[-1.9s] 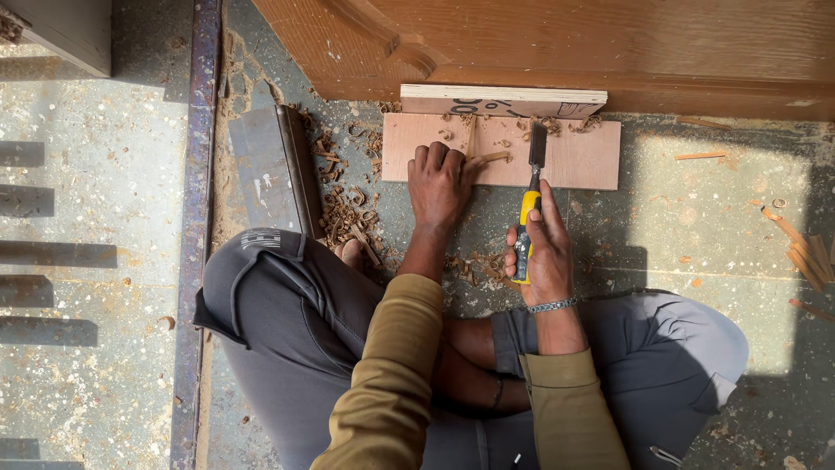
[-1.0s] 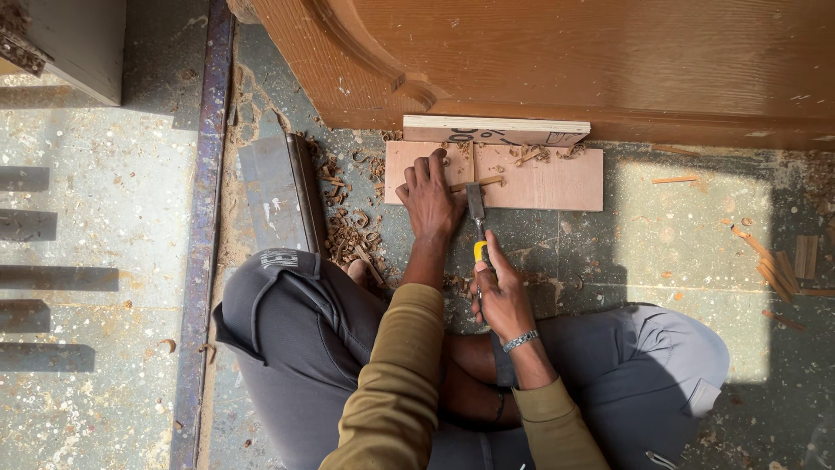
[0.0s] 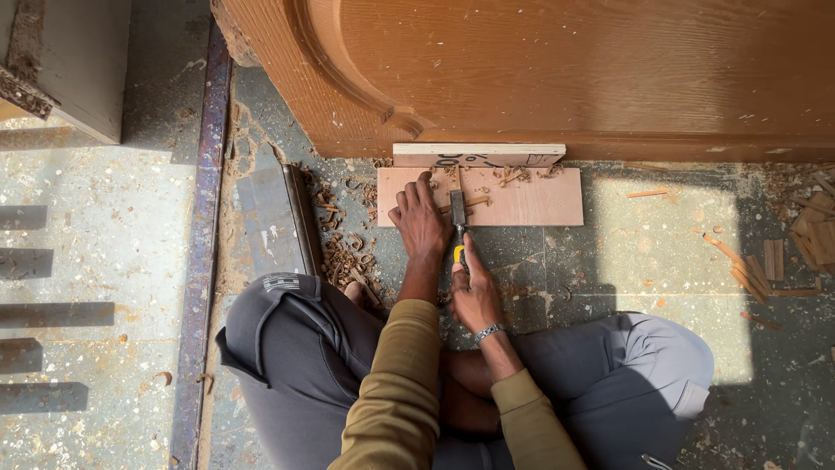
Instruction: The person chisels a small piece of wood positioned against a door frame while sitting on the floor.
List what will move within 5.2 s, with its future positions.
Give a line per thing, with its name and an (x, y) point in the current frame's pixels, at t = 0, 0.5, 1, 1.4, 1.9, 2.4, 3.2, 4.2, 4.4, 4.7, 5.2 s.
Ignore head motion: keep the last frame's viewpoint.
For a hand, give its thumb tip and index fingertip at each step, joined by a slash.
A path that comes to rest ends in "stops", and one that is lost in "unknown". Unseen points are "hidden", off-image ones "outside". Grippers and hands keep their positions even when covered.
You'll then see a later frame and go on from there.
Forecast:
chisel with yellow and black handle: (461, 249) (460, 248) (521, 243) (519, 241) (515, 241) (505, 249) (470, 262) (492, 229) (520, 232) (501, 251) (484, 262)
small thin wooden strip: (458, 180) (458, 180) (450, 176) (453, 207) (456, 204) (457, 195) (461, 185) (461, 185) (457, 183) (460, 184) (463, 181)
left hand: (453, 210)/(425, 174) (454, 211)/(430, 173) (440, 176)/(439, 165) (449, 183)/(439, 173) (456, 176)/(455, 171) (448, 229)/(442, 195) (456, 220)/(428, 176) (467, 218)/(448, 188) (465, 203)/(452, 201) (467, 207)/(454, 210) (466, 216)/(434, 189)
right hand: (457, 269)/(470, 235) (464, 244)/(483, 206) (515, 258)/(531, 226) (517, 257)/(530, 225) (513, 257)/(526, 225) (502, 263)/(514, 232) (468, 281)/(478, 248) (491, 242)/(501, 217) (519, 245)/(531, 218) (498, 266)/(507, 241) (480, 285)/(491, 256)

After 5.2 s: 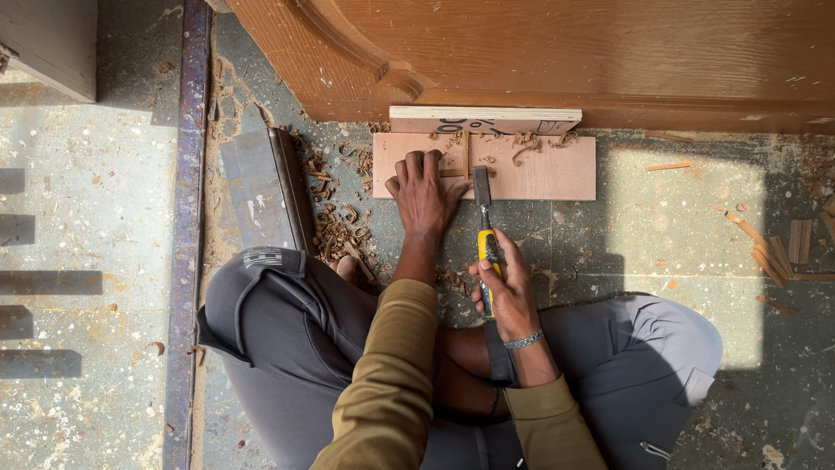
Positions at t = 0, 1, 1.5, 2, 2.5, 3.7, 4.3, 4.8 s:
chisel with yellow and black handle: (487, 236) (469, 219) (468, 208) (567, 199) (610, 207) (574, 215) (544, 203) (535, 205)
left hand: (470, 186)/(436, 157) (462, 195)/(428, 146) (465, 193)/(429, 146) (471, 220)/(440, 142) (466, 212)/(436, 149) (464, 153)/(472, 150) (466, 181)/(460, 169) (460, 177)/(455, 176)
right hand: (481, 261)/(495, 229) (469, 237)/(477, 208) (466, 221)/(473, 193) (589, 223)/(573, 178) (639, 237)/(613, 179) (597, 240)/(564, 193) (557, 221)/(544, 187) (550, 219)/(536, 189)

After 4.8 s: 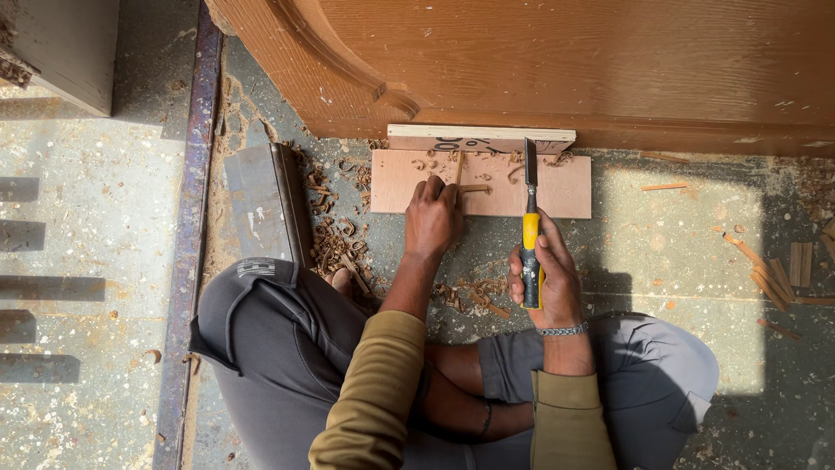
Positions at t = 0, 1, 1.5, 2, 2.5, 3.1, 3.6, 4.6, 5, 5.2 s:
chisel with yellow and black handle: (531, 222) (504, 228) (474, 225) (472, 217) (485, 253) (475, 254) (470, 232) (495, 247) stops
left hand: (459, 194)/(453, 193) (468, 201)/(447, 192) (463, 206)/(426, 166) (460, 206)/(422, 163) (462, 203)/(423, 162) (458, 205)/(422, 161) (458, 204)/(422, 163) (468, 198)/(441, 183) (460, 198)/(459, 183) (463, 198)/(459, 184)
right hand: (545, 237)/(532, 207) (501, 259)/(514, 224) (476, 242)/(482, 217) (474, 229)/(479, 209) (493, 271)/(497, 244) (478, 263)/(483, 240) (474, 245)/(480, 222) (500, 264)/(503, 239) stops

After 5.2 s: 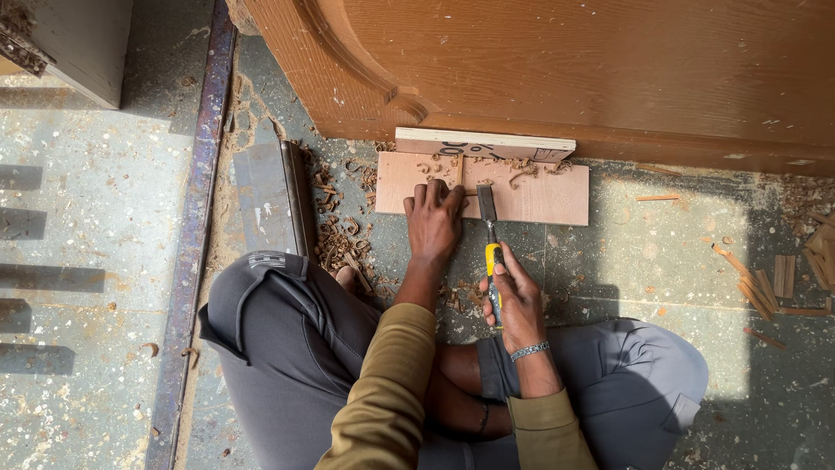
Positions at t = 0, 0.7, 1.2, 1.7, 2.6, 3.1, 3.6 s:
chisel with yellow and black handle: (493, 249) (469, 256) (468, 254) (467, 259) (466, 236) (498, 239) (485, 239)
left hand: (463, 203)/(460, 189) (457, 210)/(432, 163) (458, 216)/(433, 167) (455, 215)/(433, 167) (459, 213)/(433, 164) (466, 213)/(439, 170) (460, 207)/(436, 174)
right hand: (495, 266)/(502, 242) (467, 276)/(468, 261) (467, 267)/(454, 281) (468, 271)/(454, 285) (466, 238)/(454, 255) (500, 253)/(481, 260) (484, 256)/(483, 239)

